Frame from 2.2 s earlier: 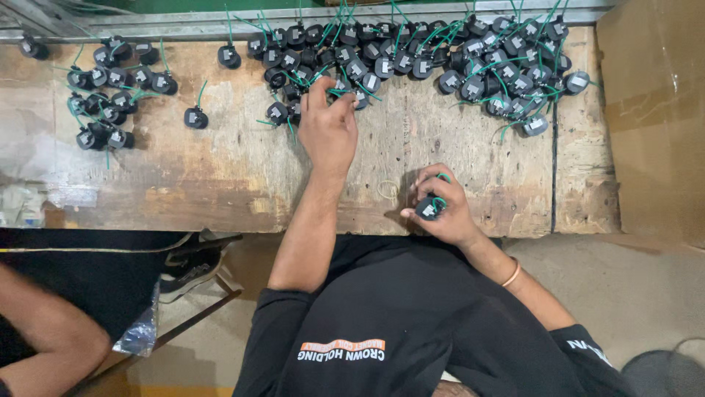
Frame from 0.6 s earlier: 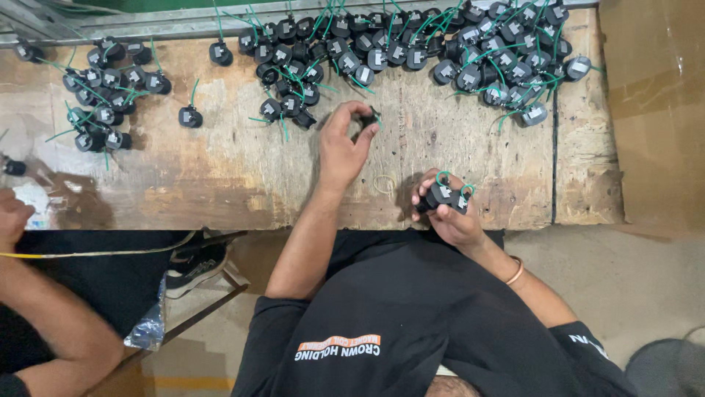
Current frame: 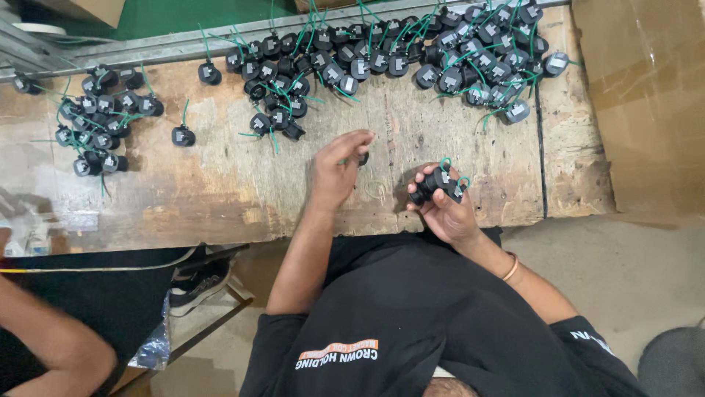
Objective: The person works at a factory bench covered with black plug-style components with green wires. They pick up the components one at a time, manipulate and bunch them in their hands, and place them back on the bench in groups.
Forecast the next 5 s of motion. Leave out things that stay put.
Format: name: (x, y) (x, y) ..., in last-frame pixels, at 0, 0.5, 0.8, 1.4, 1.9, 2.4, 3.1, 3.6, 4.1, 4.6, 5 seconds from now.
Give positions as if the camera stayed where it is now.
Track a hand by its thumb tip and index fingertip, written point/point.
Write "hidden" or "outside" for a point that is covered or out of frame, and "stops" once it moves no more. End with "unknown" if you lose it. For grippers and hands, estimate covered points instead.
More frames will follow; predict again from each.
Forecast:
black component with green wire: (453, 191) (437, 197) (433, 206) (443, 209) hidden hidden hidden hidden hidden hidden hidden
black component with green wire: (438, 179) (423, 184) (418, 194) (432, 195) hidden hidden hidden hidden hidden hidden hidden
black component with green wire: (361, 157) (403, 205) (392, 208) (404, 208) hidden hidden hidden hidden hidden hidden hidden
black component with green wire: (332, 74) (332, 74) (332, 74) (332, 74) (332, 74) (342, 142) (411, 191) (423, 188) (429, 183) hidden hidden
black component with green wire: (348, 85) (348, 85) (348, 85) (348, 85) (348, 85) (348, 85) (348, 85) (361, 103) (375, 123) (412, 194) (426, 178)
left hand: (368, 151)/(373, 138) (411, 184)/(400, 180) (396, 183)/(388, 181) (410, 194)/(389, 187) (328, 104)/(329, 95) (331, 127)/(332, 121) (406, 179)/(393, 176) (349, 104)/(351, 87) (389, 140)/(369, 126) (404, 152)/(410, 144) (405, 176)/(400, 167)
right hand: (439, 192)/(429, 170) (410, 210)/(407, 176) (406, 218)/(406, 190) (416, 212)/(423, 188) unknown

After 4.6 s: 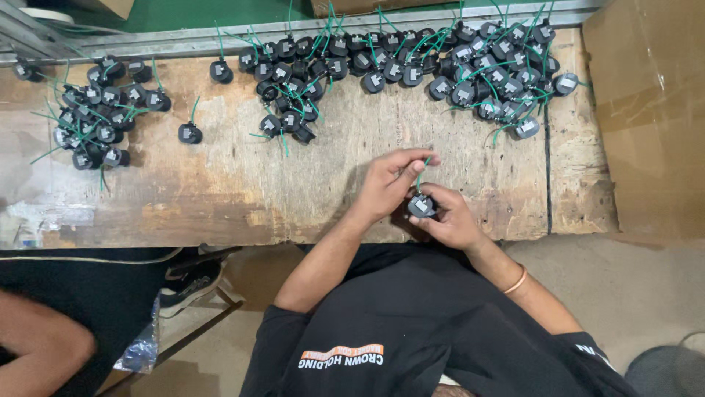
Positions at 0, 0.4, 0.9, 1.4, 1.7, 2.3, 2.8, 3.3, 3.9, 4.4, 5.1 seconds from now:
black component with green wire: (421, 205) (436, 189) (441, 194) (440, 199) hidden hidden hidden hidden (444, 177) (431, 183) (451, 183)
black component with green wire: (373, 82) (373, 82) (373, 82) (380, 114) (433, 191) (425, 187) (431, 202) (439, 200) (454, 195) (445, 198) (467, 197)
black component with green wire: hidden hidden hidden hidden hidden hidden hidden (385, 92) (404, 137) (394, 112) (394, 112)
left hand: (422, 164)/(428, 157) (422, 188)/(417, 179) (402, 116)/(389, 110) (398, 119)/(392, 97) (440, 173)/(440, 160) (434, 181)/(420, 168) (398, 97)/(384, 57) (394, 117)/(389, 104) (401, 121)/(404, 111) (433, 170)/(437, 163) (388, 104)/(367, 89)
right hand: (417, 217)/(415, 195) (423, 200)/(426, 177) (420, 199)/(434, 182) (419, 203)/(420, 187) (420, 208)/(432, 173) (410, 198)/(423, 174) (401, 207)/(422, 199) (406, 205)/(429, 197) (425, 191)/(437, 155) (415, 194)/(427, 169) (436, 198)/(439, 174)

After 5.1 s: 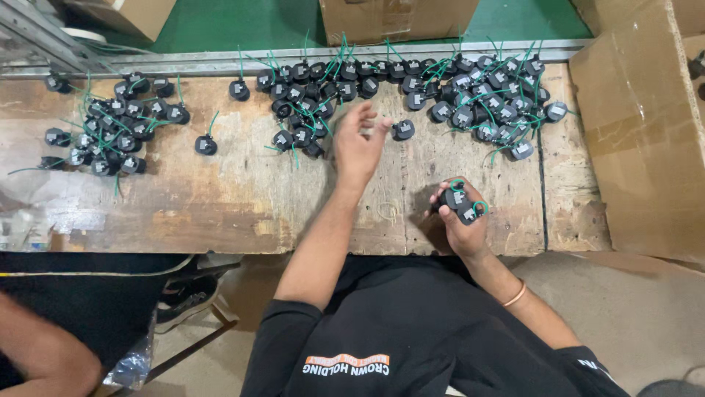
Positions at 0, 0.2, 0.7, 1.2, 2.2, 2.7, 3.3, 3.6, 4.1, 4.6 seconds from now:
black component with green wire: (454, 197) (462, 190) (470, 175) (469, 177) (475, 171) (477, 174) (471, 176) (483, 175) (480, 182) hidden
black component with green wire: (468, 212) (476, 207) (482, 192) (481, 193) (486, 185) (486, 186) (477, 195) (488, 193) (485, 202) hidden
black component with green wire: (403, 129) (412, 155) (446, 187) (444, 188) (453, 172) (456, 170) (450, 174) (460, 171) (454, 178) hidden
black component with green wire: hidden hidden hidden hidden hidden (375, 151) (439, 192) (452, 190) (444, 195) hidden
left hand: (396, 122)/(377, 108) (419, 134)/(419, 120) (443, 169)/(448, 162) (421, 113)/(412, 107) (390, 114)/(392, 82) (373, 127)/(381, 122) (446, 176)/(442, 165) (442, 186)/(447, 177) (412, 171)/(392, 162) (365, 161)/(364, 145)
right hand: (440, 209)/(443, 187) (456, 202)/(457, 176) (459, 192)/(463, 163) (457, 194)/(462, 168) (469, 183)/(466, 156) (471, 187)/(471, 160) (451, 199)/(462, 165) (462, 194)/(474, 164) (452, 202)/(467, 175) outside

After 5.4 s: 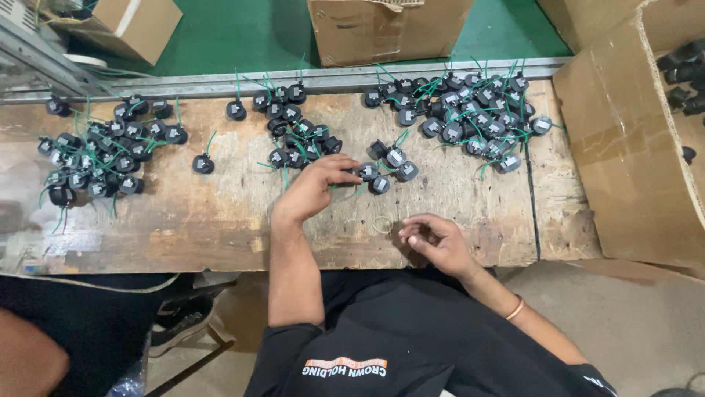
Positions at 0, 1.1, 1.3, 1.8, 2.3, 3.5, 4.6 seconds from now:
black component with green wire: (343, 182) (418, 225) (424, 227) (422, 223) hidden hidden hidden
black component with green wire: (368, 171) (368, 171) (368, 171) (368, 170) (420, 223) (434, 217) (432, 214)
black component with green wire: (379, 149) (379, 149) (379, 149) (379, 149) (379, 149) (379, 149) (398, 188)
left hand: (337, 186)/(361, 180) (428, 227)/(425, 211) (413, 223)/(411, 210) (356, 185)/(368, 176) (419, 209)/(422, 201) (381, 171)/(379, 165) (396, 182)/(396, 177)
right hand: (413, 236)/(407, 218) (410, 233)/(410, 217) (407, 236)/(412, 218) (406, 229)/(409, 207) (408, 230)/(411, 208) (413, 225)/(424, 209) (410, 234)/(420, 199)

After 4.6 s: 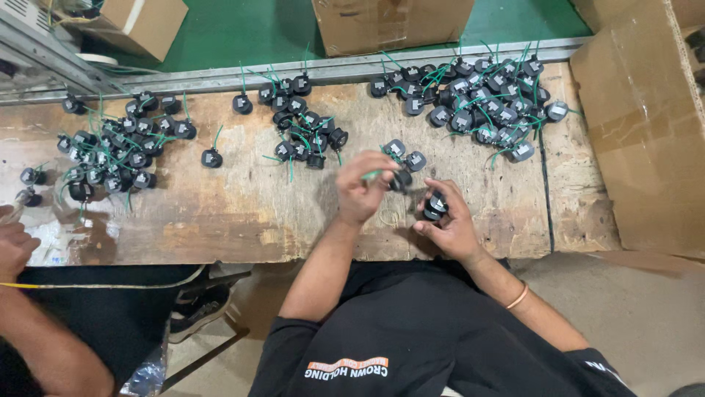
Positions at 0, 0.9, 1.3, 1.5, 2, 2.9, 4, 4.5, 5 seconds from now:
black component with green wire: (400, 179) (420, 224) (445, 220) (441, 225) (443, 226) (441, 240) (436, 232) (462, 218) (469, 215)
black component with green wire: (383, 176) (383, 176) (383, 176) (381, 177) (435, 208) (418, 236) (414, 225) (442, 206) (451, 202)
black component with green wire: (394, 149) (394, 149) (394, 149) (394, 149) (394, 149) (394, 149) (394, 149) (394, 164) (394, 180)
left hand: (397, 173)/(396, 168) (431, 224)/(414, 204) (392, 181)/(376, 172) (393, 188)/(384, 167) (425, 218)/(411, 207) (420, 208)/(432, 177) (415, 217)/(404, 208) (395, 175)/(392, 145) (396, 174)/(392, 162)
right hand: (413, 226)/(423, 190) (406, 230)/(414, 216) (414, 222)/(433, 214) (411, 229)/(430, 219) (416, 227)/(422, 195) (418, 254)/(409, 231) (410, 236)/(413, 217) (441, 223)/(436, 197) (449, 217)/(445, 191)

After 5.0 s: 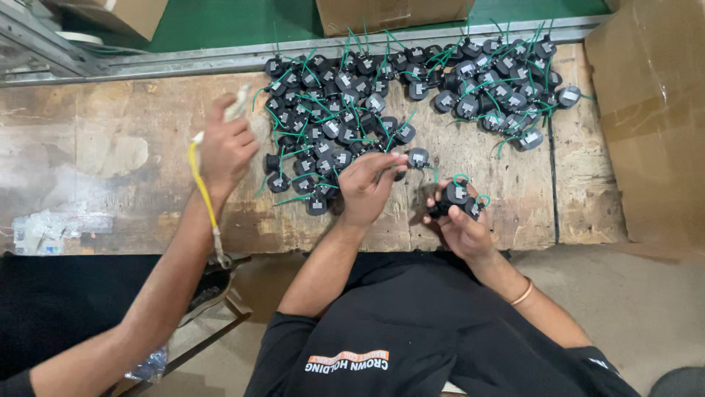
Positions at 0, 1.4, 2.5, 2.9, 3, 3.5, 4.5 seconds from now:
black component with green wire: (474, 207) (472, 206) (465, 206) (457, 217) (458, 215) (462, 205) hidden
black component with green wire: (398, 172) (445, 210) (440, 195) (434, 198) (435, 195) (438, 190) hidden
black component with green wire: (418, 158) hidden (425, 209) (414, 214) (415, 213) (425, 212) hidden
left hand: (399, 164)/(395, 152) (419, 183)/(431, 164) (426, 196)/(426, 190) (425, 206)/(410, 195) (427, 204)/(409, 195) (430, 203)/(421, 193) (314, 210)/(288, 201)
right hand: (453, 209)/(449, 182) (462, 217)/(452, 187) (439, 218)/(453, 174) (426, 220)/(445, 182) (427, 220)/(445, 182) (438, 216)/(446, 176) (658, 90)/(684, 63)

